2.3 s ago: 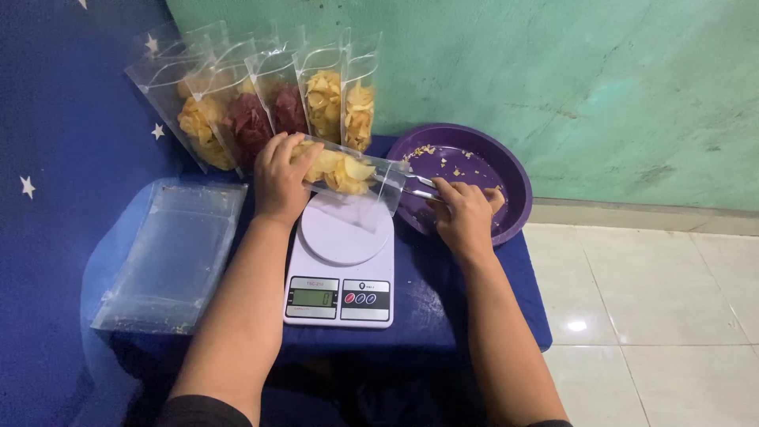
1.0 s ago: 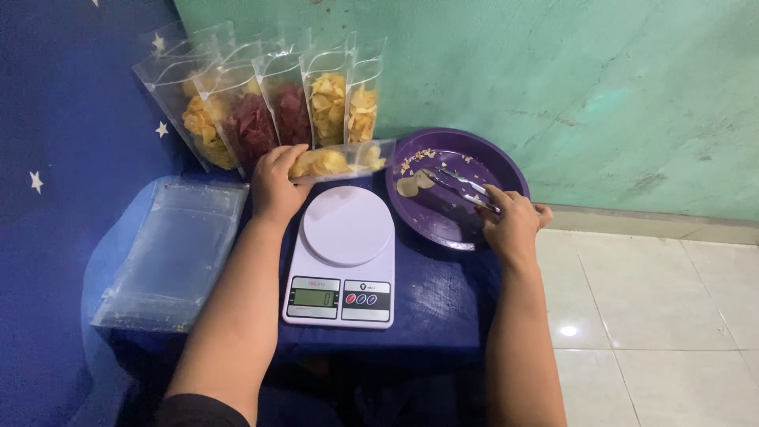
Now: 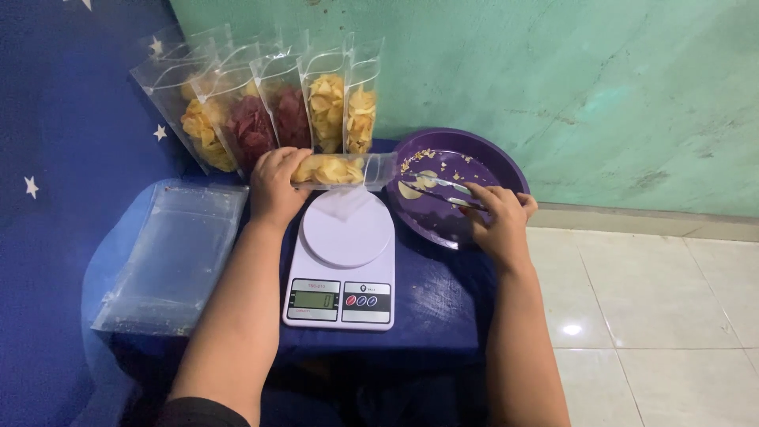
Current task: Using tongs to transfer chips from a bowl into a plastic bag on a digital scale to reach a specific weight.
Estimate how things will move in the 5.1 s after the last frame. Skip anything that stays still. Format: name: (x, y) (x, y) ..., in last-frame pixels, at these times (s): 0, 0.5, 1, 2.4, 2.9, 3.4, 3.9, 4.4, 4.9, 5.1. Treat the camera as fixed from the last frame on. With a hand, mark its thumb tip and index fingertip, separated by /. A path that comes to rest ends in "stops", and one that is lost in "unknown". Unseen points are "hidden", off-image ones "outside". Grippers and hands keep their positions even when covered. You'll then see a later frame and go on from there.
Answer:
metal tongs: (446, 192) (424, 202) (417, 199) (458, 198) (463, 198) (445, 187) (443, 187) (432, 189) (434, 187) (437, 184)
clear pouch of yellow chips: (340, 171) (356, 183) (353, 181) (357, 176) (343, 168) (295, 138) (297, 147) (298, 144) (300, 144) (294, 141)
left hand: (309, 181)/(309, 152) (315, 170)/(322, 152) (315, 172)/(322, 154) (309, 179)/(318, 151) (307, 178)/(312, 151) (319, 173)/(307, 150) (323, 179)/(301, 155) (322, 172)/(301, 154) (325, 169)/(301, 154) (322, 164)/(299, 148)
right hand: (464, 211)/(466, 186) (457, 207)/(448, 194) (442, 227)/(437, 189) (466, 220)/(472, 201) (480, 222)/(483, 197) (463, 219)/(469, 186) (456, 217)/(464, 184) (449, 217)/(454, 183) (446, 214)/(455, 181) (444, 211)/(458, 180)

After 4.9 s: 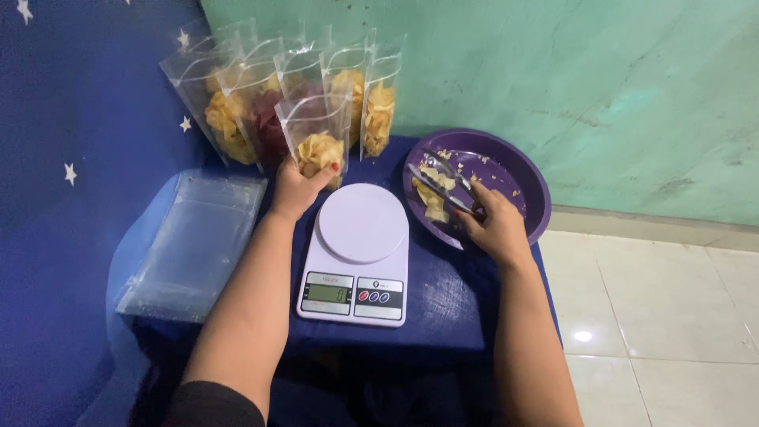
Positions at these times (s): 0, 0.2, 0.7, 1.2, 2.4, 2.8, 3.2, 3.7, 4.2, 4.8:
metal tongs: (448, 187) (452, 185) (449, 191) (449, 192) (448, 191) (449, 190) (450, 192) (450, 191) (451, 188) (464, 174)
clear pouch of yellow chips: (317, 141) (311, 138) (315, 139) (316, 139) (318, 140) (314, 132) (361, 159) stops
left hand: (340, 167)/(317, 151) (337, 161)/(315, 145) (342, 172)/(317, 157) (341, 171)/(321, 155) (343, 172)/(320, 156) (350, 167)/(332, 144) (377, 205)/(369, 185) (364, 192)/(364, 154) (364, 197)/(363, 155) (376, 209)/(369, 170)

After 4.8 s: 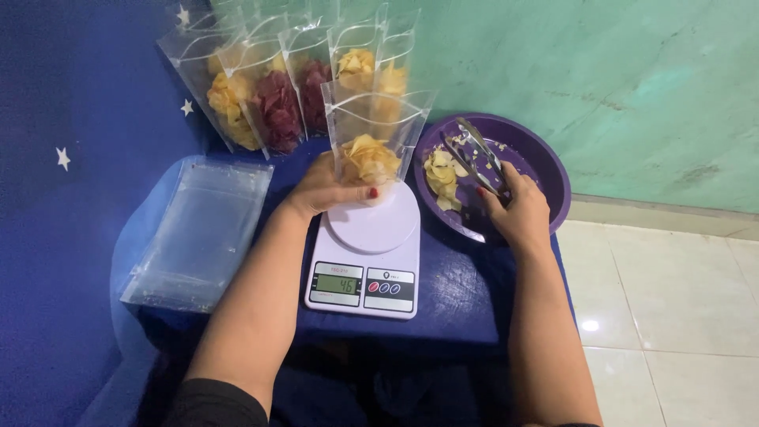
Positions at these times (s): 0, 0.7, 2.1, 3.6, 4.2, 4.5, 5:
metal tongs: (479, 161) (496, 165) (469, 174) (428, 176) (482, 173) (484, 176) (480, 172)
clear pouch of yellow chips: (371, 145) (321, 122) (368, 152) (376, 165) (357, 142) (326, 117) (321, 120)
left hand: (387, 198)/(380, 156) (352, 155)/(325, 133) (342, 159)/(350, 131) (336, 167)/(359, 140) (332, 160)/(338, 124) (342, 147)/(316, 113) (344, 166)/(317, 131)
right hand: (480, 193)/(500, 165) (502, 197)/(520, 166) (483, 193)/(492, 165) (457, 191)/(452, 171) (503, 191)/(507, 171) (499, 198)/(506, 174) (495, 195)/(503, 169)

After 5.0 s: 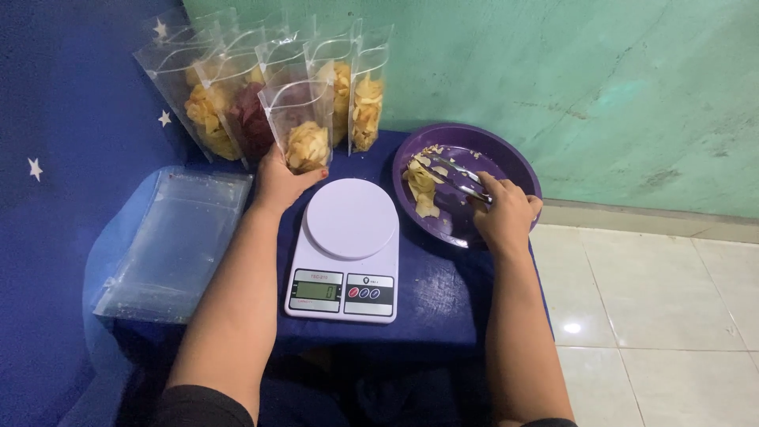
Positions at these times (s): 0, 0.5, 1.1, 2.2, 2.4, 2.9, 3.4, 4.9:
clear pouch of yellow chips: (301, 130) (304, 131) (286, 121) (288, 127) (284, 122) (339, 156) (340, 154) (278, 120)
left hand: (324, 174)/(297, 141) (325, 163)/(295, 135) (308, 151)/(282, 131) (308, 152)/(261, 117) (310, 147)/(278, 124) (339, 190)/(342, 147) (321, 195)/(337, 145) (302, 160)/(255, 133)

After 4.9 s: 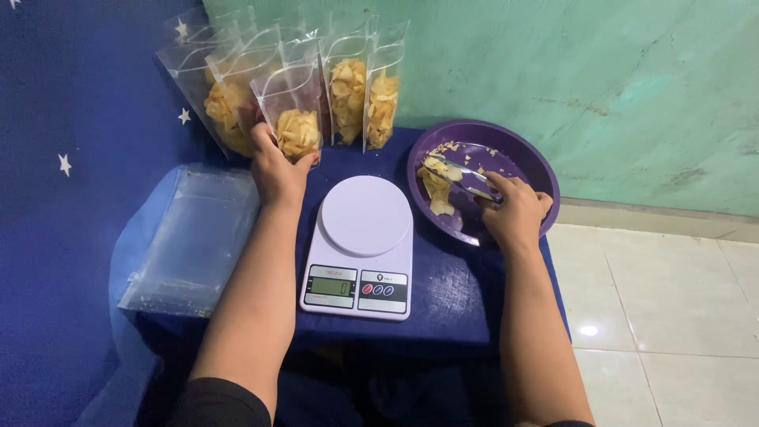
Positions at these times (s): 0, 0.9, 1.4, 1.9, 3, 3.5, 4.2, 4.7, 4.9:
metal tongs: (464, 180) (463, 181) (462, 183) (465, 182) (444, 189) (429, 191) (467, 189) stops
clear pouch of yellow chips: (384, 96) (384, 96) (421, 96) (425, 96) (376, 182) (380, 184) (380, 177) stops
left hand: (315, 157)/(269, 130) (365, 134)/(354, 117) (390, 130)/(381, 143) (412, 123)/(394, 125) (336, 191)/(354, 170) (342, 188)/(362, 171) (340, 181)/(356, 169) stops
right hand: (484, 201)/(485, 175) (487, 203)/(483, 177) (487, 205)/(483, 179) (489, 207)/(484, 180) (466, 207)/(462, 177) (455, 208)/(445, 179) (488, 213)/(486, 180) (485, 213)/(490, 182) (492, 213)/(499, 183)

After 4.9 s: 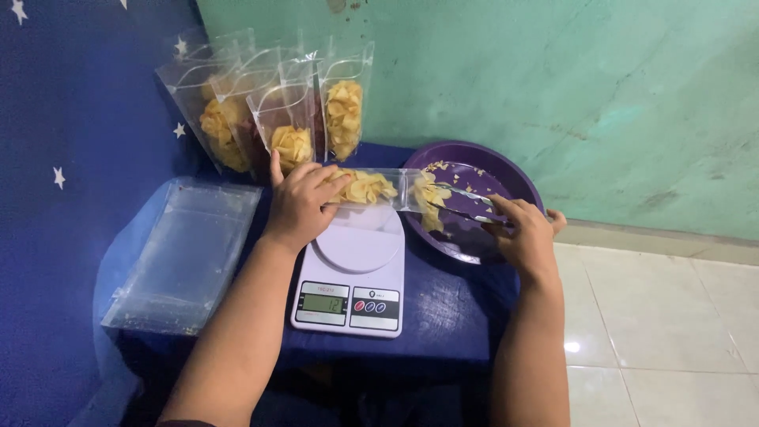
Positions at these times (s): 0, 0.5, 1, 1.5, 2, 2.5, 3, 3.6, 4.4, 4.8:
metal tongs: (465, 204) (471, 202) (468, 205) (450, 206) (427, 206) (440, 201) (474, 208) (477, 197) (459, 199) (434, 206)
clear pouch of yellow chips: (374, 189) (376, 189) (372, 185) (371, 190) (380, 197) (381, 193) (353, 156) (341, 147) (365, 187) (370, 195)
left hand: (335, 197)/(349, 180) (338, 193)/(349, 181) (336, 189)/(349, 178) (336, 192)/(352, 182) (340, 196)/(359, 187) (343, 193)/(358, 183) (341, 183)/(329, 153) (351, 192)/(331, 162) (321, 191)/(339, 167) (322, 187)/(345, 171)
right hand: (483, 228)/(490, 198) (487, 223)/(494, 193) (473, 228)/(483, 200) (469, 230)/(473, 195) (449, 230)/(442, 193) (463, 218)/(462, 191) (485, 224)/(491, 199) (481, 223)/(497, 191) (476, 219)/(478, 189) (450, 224)/(444, 193)

